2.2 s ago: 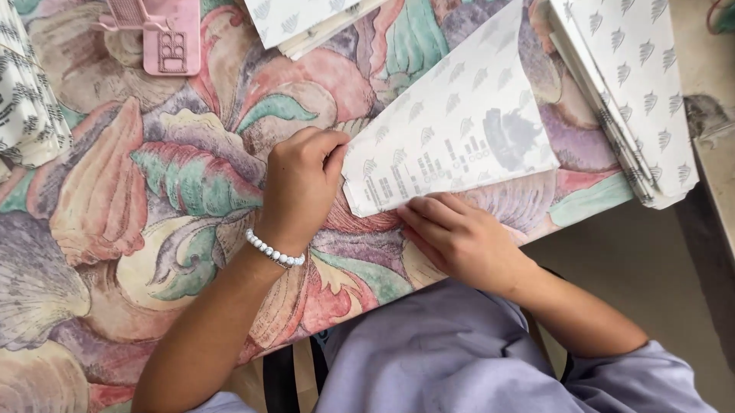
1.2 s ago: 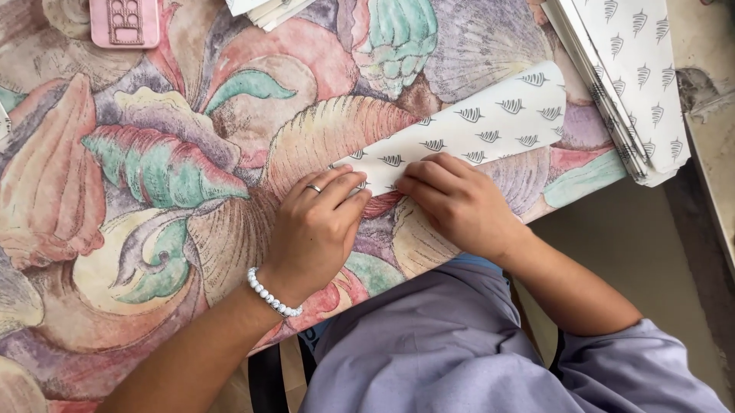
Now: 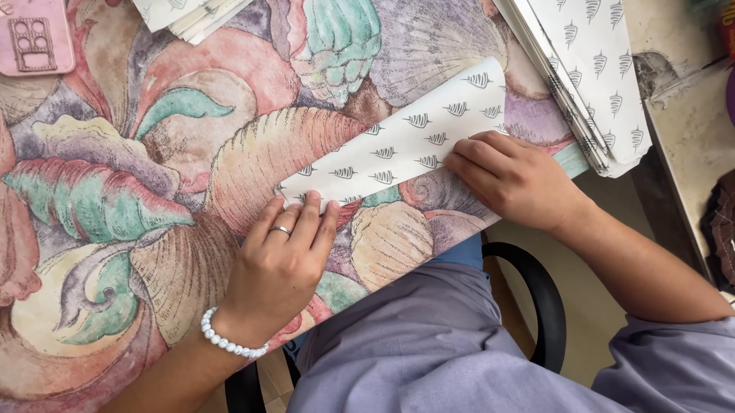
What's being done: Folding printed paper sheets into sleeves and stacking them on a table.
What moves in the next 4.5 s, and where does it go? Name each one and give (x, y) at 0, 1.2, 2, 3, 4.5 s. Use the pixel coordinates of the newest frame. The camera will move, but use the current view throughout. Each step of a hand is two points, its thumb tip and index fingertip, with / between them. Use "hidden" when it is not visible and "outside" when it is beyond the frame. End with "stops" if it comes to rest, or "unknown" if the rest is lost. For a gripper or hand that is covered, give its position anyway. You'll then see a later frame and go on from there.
left hand: (320, 228)/(333, 211) (299, 220)/(316, 213) (292, 226)/(359, 195) (304, 218)/(360, 191) (348, 202)/(365, 190)
right hand: (457, 167)/(457, 163) (419, 182)/(411, 172) (485, 62)/(478, 63) (465, 166)/(455, 156) (464, 87)/(461, 61)

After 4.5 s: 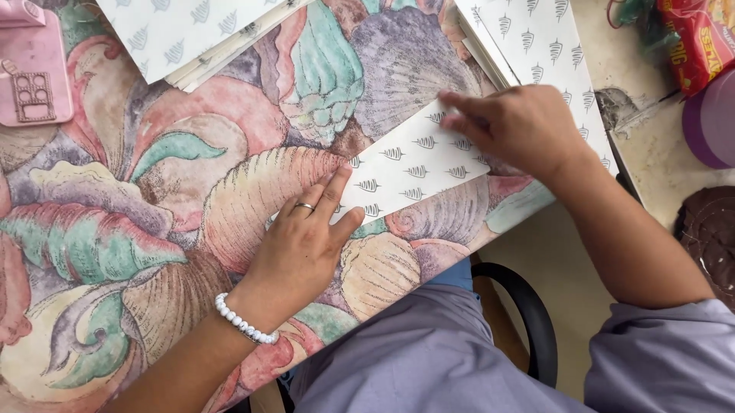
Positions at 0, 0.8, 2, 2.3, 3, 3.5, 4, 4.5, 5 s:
leaf-printed paper sleeve: (396, 164) (372, 181) (473, 78) (597, 78) (525, 61) hidden hidden hidden hidden
stack of folded paper sleeves: (537, 57) (537, 57) (537, 57) (537, 57) (523, 77) (414, 120) (450, 110) (446, 123) (536, 83)
left hand: (339, 232)/(355, 220) (317, 236)/(298, 187) (349, 233)/(357, 241) (333, 222)/(342, 230) (530, 127)/(489, 108) (388, 125)/(305, 8) (375, 140)/(377, 98) (393, 128)/(389, 111) (542, 76)/(567, 35)
right hand: (446, 122)/(442, 98) (402, 190)/(409, 183) (486, 95)/(452, 115) (627, 60)/(624, 84) (522, 95)/(561, 66) (467, 130)/(448, 104) (545, 148)/(591, 39) (524, 130)/(529, 101) (583, 125)/(590, 121)

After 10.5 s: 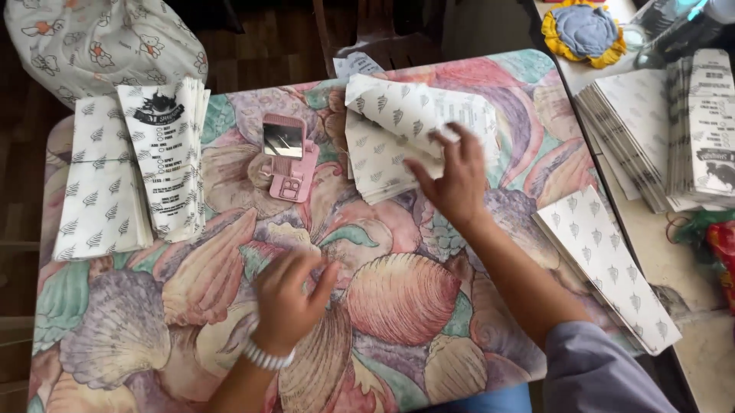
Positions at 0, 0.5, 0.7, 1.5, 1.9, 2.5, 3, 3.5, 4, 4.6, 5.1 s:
thin bunch of printed paper sheets: (413, 128) (413, 128) (413, 128) (406, 128) (407, 132) (408, 127) (404, 125) (403, 135) (402, 136) (400, 146) (380, 152)
small white bottle: (421, 128) (421, 128) (421, 128) (421, 128) (421, 128) (421, 128) (421, 128) (421, 128) hidden hidden (447, 116)
left hand: (336, 264)/(328, 265) (347, 171)/(339, 158) (338, 173)/(345, 160) (378, 192)/(365, 183) (371, 187)/(371, 185) (386, 191)/(379, 182) (377, 178)/(377, 175) (330, 151)/(318, 155) (369, 177)/(369, 158) (377, 140)/(361, 140) (330, 171)/(328, 183)
right hand: (406, 155)/(434, 126) (395, 188)/(394, 171) (397, 186)/(393, 177) (408, 168)/(405, 164) (397, 182)/(393, 171) (402, 166)/(399, 164) (398, 178)/(399, 172) (404, 180)/(411, 163) (413, 158)/(420, 136) (429, 152)/(427, 127) (437, 128)/(452, 110)

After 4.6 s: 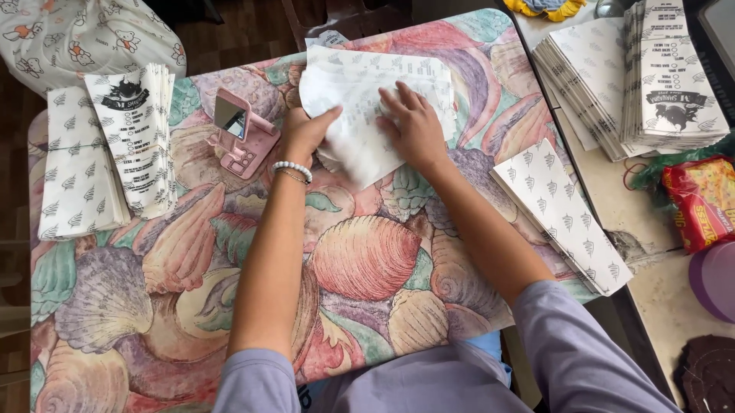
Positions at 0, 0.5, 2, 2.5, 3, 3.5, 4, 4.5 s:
thin bunch of printed paper sheets: (367, 117) (339, 121) (367, 230) (369, 240) (364, 260) (384, 248) (387, 234) (379, 229)
small white bottle: hidden (398, 79) (370, 127) stops
left hand: (337, 109)/(325, 112) (282, 137)/(283, 149) (290, 257)/(298, 249) (290, 262)/(296, 250) (292, 271)/(303, 263) (305, 274)/(308, 263) (306, 264)/(314, 251) (300, 260)/(310, 249)
right hand: (385, 116)/(381, 91) (389, 91)/(400, 72) (423, 234)/(437, 201) (423, 242)/(437, 209) (439, 247)/(456, 213) (440, 244)/(451, 228) (422, 246)/(432, 238) (440, 238)/(473, 195)

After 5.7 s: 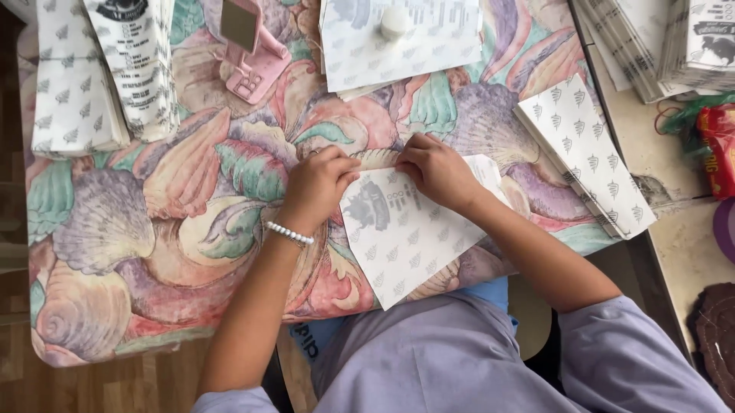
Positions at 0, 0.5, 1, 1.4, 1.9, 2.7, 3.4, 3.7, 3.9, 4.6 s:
thin bunch of printed paper sheets: (411, 224) (408, 227) (409, 229) (408, 229) (416, 229) (424, 221) (422, 222) (425, 221) stops
left hand: (356, 174)/(357, 168) (346, 175)/(352, 177) (348, 181)/(354, 180) (347, 187)/(350, 188) (368, 201)/(378, 179) (368, 209)/(378, 176) (367, 212)/(385, 177) (371, 210)/(390, 175) (373, 207)/(392, 177) (377, 206)/(392, 176)
right hand: (399, 166)/(402, 165) (403, 169)/(405, 171) (407, 177)/(397, 176) (406, 181)/(394, 178) (410, 181)/(398, 178) (469, 172)/(459, 171) (468, 180)/(449, 172) (466, 181)/(437, 171) (466, 180)/(446, 171) (495, 174)/(501, 174)

